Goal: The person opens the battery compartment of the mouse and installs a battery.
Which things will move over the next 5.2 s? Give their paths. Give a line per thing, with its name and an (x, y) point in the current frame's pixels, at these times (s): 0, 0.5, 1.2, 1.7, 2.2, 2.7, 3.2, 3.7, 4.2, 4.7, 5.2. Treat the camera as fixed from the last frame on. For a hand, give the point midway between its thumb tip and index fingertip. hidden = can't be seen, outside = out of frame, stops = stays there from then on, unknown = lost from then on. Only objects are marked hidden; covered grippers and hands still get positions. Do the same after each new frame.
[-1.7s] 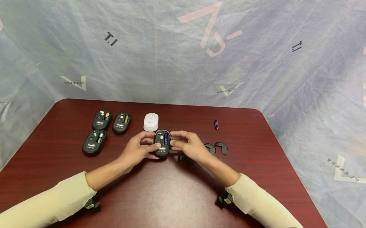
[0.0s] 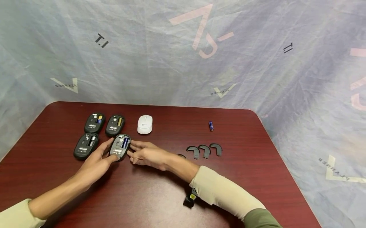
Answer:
black wireless mouse: (120, 147) (111, 148) (102, 146) stops
white wireless mouse: (145, 125) (145, 125) (145, 125) (145, 125) (145, 125) (145, 125) (145, 125) (145, 125) (144, 124) (147, 125) (157, 125)
left hand: (116, 147) (107, 148) (97, 143) (93, 143) (97, 139) (114, 138) (127, 134) (134, 128) (137, 123) (144, 125) (154, 127)
right hand: (131, 151) (121, 153) (110, 153) (111, 152) (118, 151) (133, 148) (147, 139) (154, 129) (149, 125) (151, 126) (160, 127)

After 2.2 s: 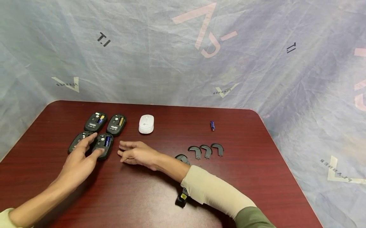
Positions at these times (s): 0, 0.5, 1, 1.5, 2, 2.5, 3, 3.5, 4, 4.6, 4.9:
white wireless mouse: (146, 124) (146, 124) (146, 124) (146, 124) (146, 124) (148, 125) (158, 125) (167, 127) (171, 128) stops
left hand: (99, 139) (116, 137) (128, 134) (135, 128) (139, 122) (146, 125) (156, 127) (165, 130) (169, 130) stops
right hand: (120, 151) (134, 147) (149, 139) (155, 128) (150, 125) (153, 126) (161, 127) (171, 129) (176, 129) stops

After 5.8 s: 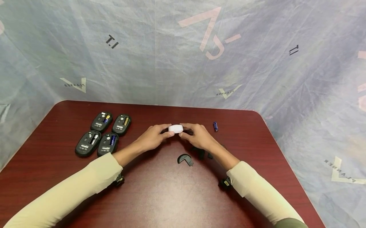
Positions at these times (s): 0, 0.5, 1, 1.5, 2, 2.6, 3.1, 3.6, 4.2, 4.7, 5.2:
white wireless mouse: (176, 129) (177, 131) (177, 140) (175, 143) (175, 141) (170, 141) (170, 140) (170, 139) (172, 138) stops
white battery cover: hidden hidden (178, 132) (177, 134) (178, 132) (184, 133) (183, 139) (183, 144) stops
right hand: (179, 129) (181, 132) (180, 134) (179, 137) (179, 134) (187, 135) (186, 141) (189, 138) (213, 123) stops

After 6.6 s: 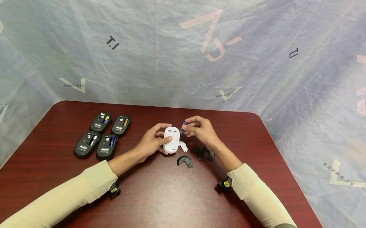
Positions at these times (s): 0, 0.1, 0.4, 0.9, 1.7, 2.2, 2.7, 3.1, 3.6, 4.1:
white wireless mouse: (172, 140) (171, 140) (172, 140) (171, 139) (166, 138) (163, 138) (153, 134) (147, 130) stops
blue AA battery: (184, 127) (181, 128) (178, 131) (175, 134) (171, 136) (167, 135) (156, 130) (150, 126) stops
left hand: (172, 132) (172, 132) (172, 132) (172, 130) (169, 127) (165, 128) (150, 123) (143, 121) (143, 120) (149, 120)
right hand: (184, 125) (182, 125) (178, 128) (177, 129) (172, 130) (166, 129) (159, 127) (153, 125) (151, 124) (165, 120)

